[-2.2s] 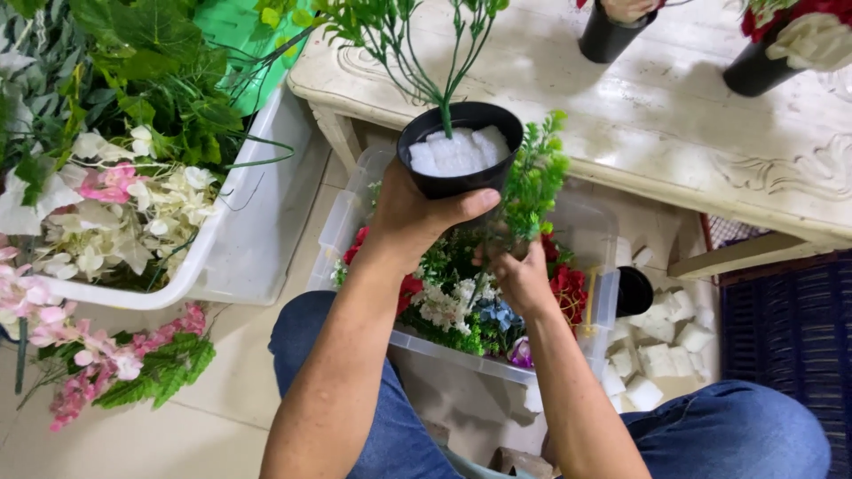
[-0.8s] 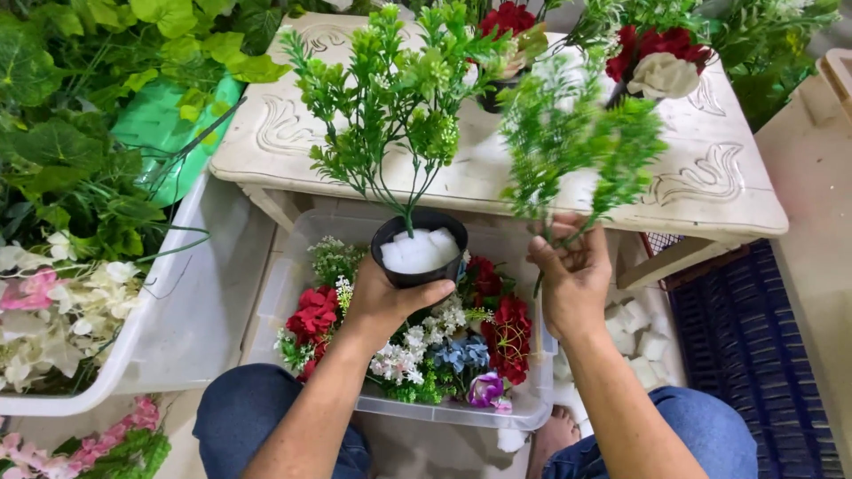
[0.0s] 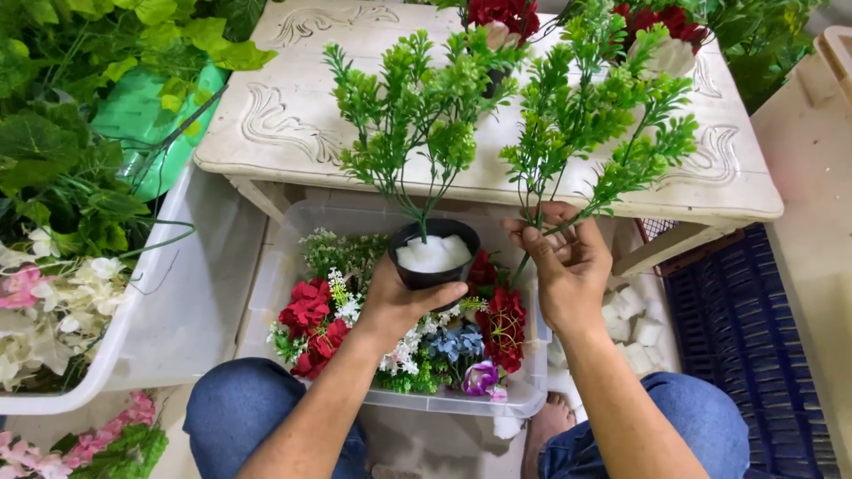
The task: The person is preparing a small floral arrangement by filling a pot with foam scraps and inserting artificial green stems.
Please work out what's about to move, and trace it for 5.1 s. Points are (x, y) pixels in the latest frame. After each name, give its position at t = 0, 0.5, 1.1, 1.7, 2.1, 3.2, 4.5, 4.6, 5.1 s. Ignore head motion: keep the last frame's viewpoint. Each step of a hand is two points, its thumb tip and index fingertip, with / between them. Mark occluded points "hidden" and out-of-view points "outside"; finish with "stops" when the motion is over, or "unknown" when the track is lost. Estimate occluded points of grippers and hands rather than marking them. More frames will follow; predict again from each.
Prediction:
black pot with foam and a green stem: (434, 254) (447, 266) (379, 222) (308, 212) (295, 209) (298, 209) (310, 209) stops
bright green leafy sprig: (592, 126) (587, 130) (452, 185) (389, 243) (423, 272) stops
left hand: (468, 293)/(446, 255) (482, 300)/(455, 256) (432, 260)/(392, 213) (357, 241)/(318, 195) (344, 239)/(309, 196) (345, 233)/(310, 191) (362, 236)/(323, 191) (360, 236)/(325, 194) (344, 247)/(325, 193)
right hand: (531, 234)/(542, 209) (529, 233)/(538, 208) (488, 264)/(494, 246) (425, 292)/(424, 274) (447, 317)/(484, 295) (373, 337)/(369, 301) (382, 312)/(382, 282) (388, 310)/(390, 283) (410, 301)/(414, 290)

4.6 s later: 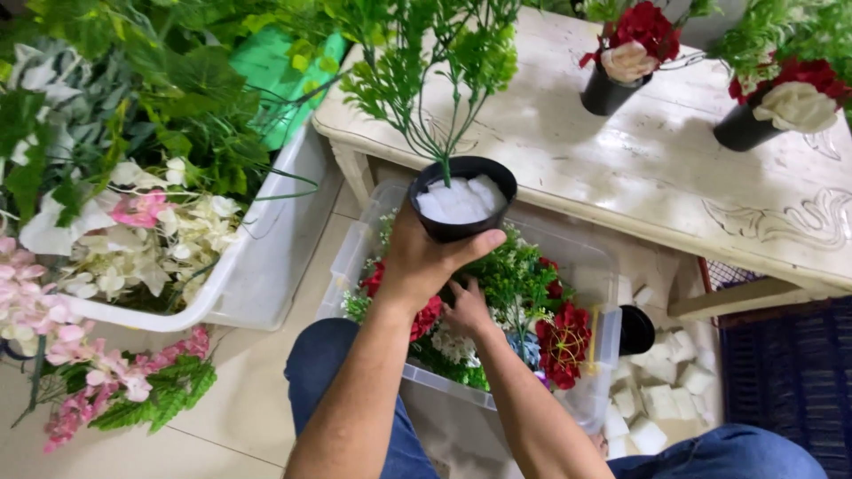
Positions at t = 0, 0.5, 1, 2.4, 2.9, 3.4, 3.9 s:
black pot with foam and a green stem: (462, 198) (464, 200) (474, 213) (543, 281) (555, 293) (566, 310) (575, 322)
green sprig with white blossoms: hidden (503, 261) (668, 194) (744, 185) (780, 166) (817, 163) (836, 172)
left hand: (511, 235)/(473, 186) (498, 243)/(479, 187) (534, 252)/(484, 208) (579, 330)/(553, 273) (585, 335)/(551, 277) (612, 377)/(560, 296) (598, 390)/(587, 323)
right hand: (440, 306)/(446, 280) (481, 303)/(488, 293) (602, 258)/(611, 242) (667, 258)/(656, 234) (665, 253)/(667, 226) (674, 245)/(685, 215) (683, 239)/(691, 210)

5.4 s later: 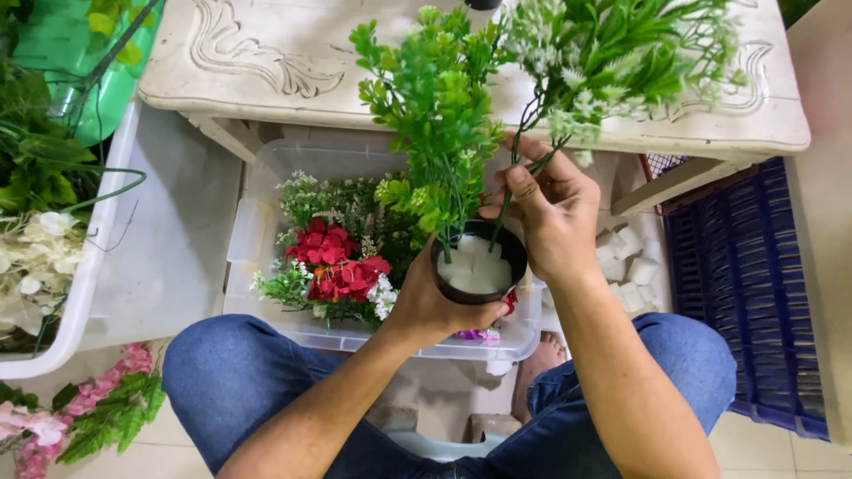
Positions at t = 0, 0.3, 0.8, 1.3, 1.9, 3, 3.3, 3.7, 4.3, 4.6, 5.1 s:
black pot with foam and a green stem: (478, 263) (474, 265) (468, 263) (468, 261) (465, 255) (462, 238) (462, 239) (468, 244) (455, 234) (464, 245) (510, 216)
green sprig with white blossoms: (606, 67) (590, 65) (534, 71) (526, 78) (523, 87) (549, 71) (552, 61) (573, 75) (553, 45) (553, 47) (646, 21)
left hand: (506, 318)/(485, 256) (517, 320)/(482, 248) (508, 306)/(469, 249) (517, 300)/(478, 247) (517, 292)/(479, 243) (496, 275)/(466, 216) (496, 283)/(469, 215) (488, 293)/(473, 219) (473, 283)/(448, 211) (472, 300)/(452, 193) (386, 232)/(374, 212)
right hand: (512, 165)/(511, 137) (503, 165)/(497, 148) (484, 177)/(478, 172) (477, 186)/(470, 179) (479, 195)/(471, 182) (478, 192)/(477, 157) (495, 184)/(473, 159) (501, 183)/(489, 194) (479, 201)/(469, 151) (475, 215)/(471, 173) (532, 185)/(532, 148)

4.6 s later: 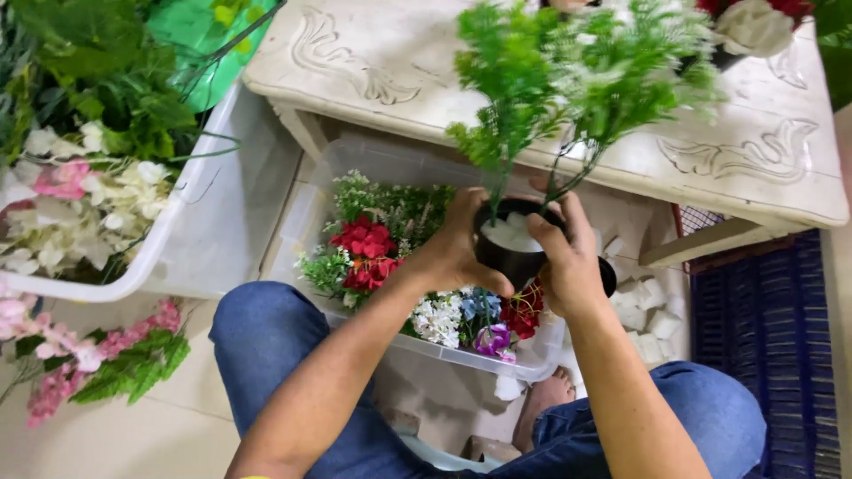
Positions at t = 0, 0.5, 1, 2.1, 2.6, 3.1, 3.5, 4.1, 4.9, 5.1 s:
black pot with foam and a green stem: (516, 242) (562, 224) (576, 219) (553, 236) (570, 226) (576, 225) (598, 220) (588, 208) (570, 212) (565, 218)
green sprig with white blossoms: (632, 80) (721, 69) (756, 63) (687, 77) (704, 102) (703, 104) (789, 109) (755, 92) (745, 108) (736, 112)
olive green leafy sprig: hidden (407, 218) (413, 216) (446, 195) (485, 175) (499, 202) (482, 168) (457, 16) outside outside
left hand: (521, 288)/(512, 195) (425, 231)/(416, 212) (429, 253)/(413, 237) (402, 166)/(403, 157) (421, 209)/(453, 199) (524, 261)/(523, 252) (506, 249)/(461, 194) (509, 142)/(504, 98) (529, 170)/(519, 101) (524, 163)/(523, 124)
right hand: (533, 217)/(533, 179) (590, 198)/(594, 166) (606, 194)/(612, 162) (559, 214)/(578, 183) (565, 208)/(601, 195) (569, 207)/(604, 195) (613, 201)/(646, 195) (591, 191)/(619, 183) (577, 205)/(596, 208) (563, 204)/(591, 206)

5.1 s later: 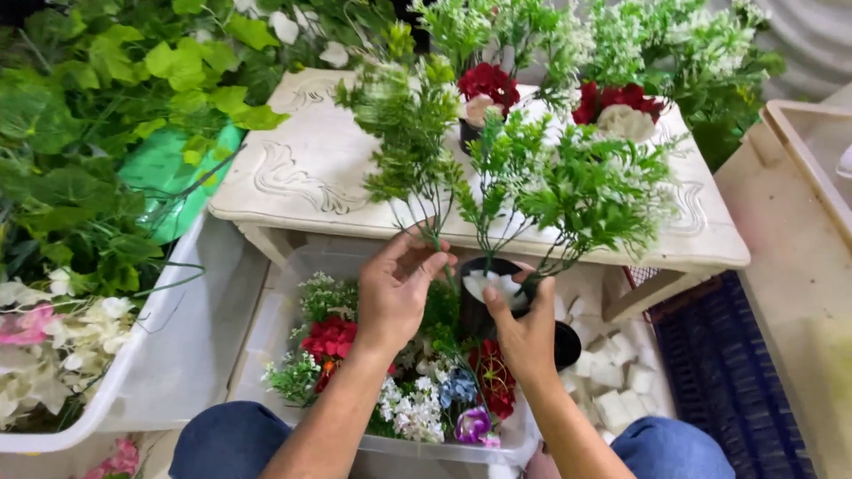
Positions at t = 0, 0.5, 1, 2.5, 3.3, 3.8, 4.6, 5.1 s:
black pot with foam and a green stem: (493, 295) (487, 289) (486, 291) (512, 289) (525, 284) (513, 288) (497, 293) (507, 293)
green sprig with white blossoms: (599, 193) (588, 197) (578, 198) (615, 191) (647, 189) (631, 186) (627, 188) (646, 191)
olive green leafy sprig: (406, 133) (405, 144) (409, 148) (331, 252) (356, 343) stops
green sprig with white blossoms: hidden (323, 297) (323, 297) (323, 297) (308, 296) (303, 232) (470, 242) (471, 247)
left hand: (442, 256)/(435, 224) (447, 253)/(442, 247) (445, 254)/(438, 250) (384, 302)/(370, 295) (312, 312)/(304, 305) (322, 252)/(274, 203) (470, 294)/(426, 229) (466, 325)/(403, 216)
right hand: (486, 284)/(513, 281) (457, 312)/(505, 288) (456, 308)/(507, 286) (483, 292)/(535, 275) (500, 287)/(551, 276) (487, 292)/(537, 277) (462, 301)/(509, 280) (467, 298)/(519, 277)

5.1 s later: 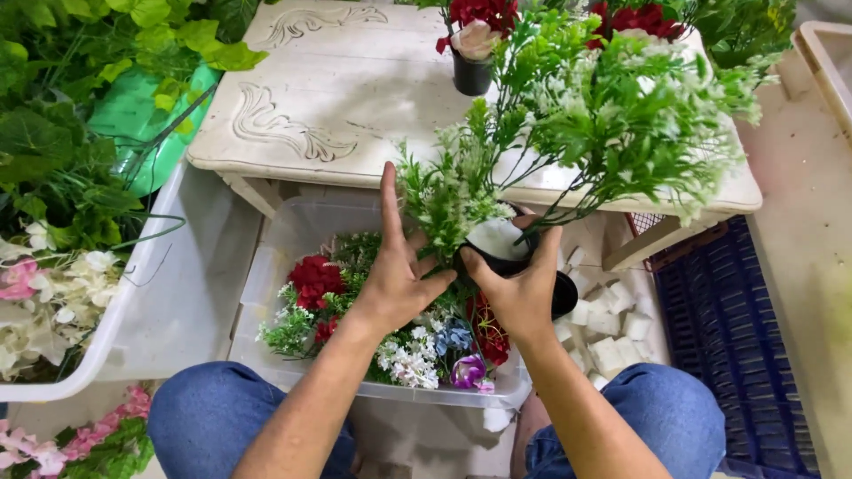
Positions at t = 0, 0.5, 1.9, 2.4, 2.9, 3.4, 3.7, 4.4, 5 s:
black pot with foam and a green stem: (499, 243) (526, 228) (494, 236) (482, 243) (479, 244) stops
green sprig with white blossoms: (652, 126) (711, 123) (610, 126) (591, 133) (584, 137) (588, 142) (587, 138) (571, 135) (582, 134)
green sprig with white blossoms: (450, 189) (417, 166) (368, 37) (369, 59) (384, 63) (390, 74) (391, 76) (391, 86) (357, 80)
left hand: (455, 277)/(385, 163) (410, 232)/(340, 179) (420, 190)/(402, 158) (421, 193)/(409, 165) (427, 199)/(416, 174) (428, 201)/(417, 183) (428, 203)/(417, 187) (427, 202)/(416, 190) (417, 196)/(404, 186)
right hand: (457, 250)/(512, 227) (487, 236)/(546, 221) (462, 256)/(513, 228) (451, 264)/(499, 233) (449, 264)/(497, 234) stops

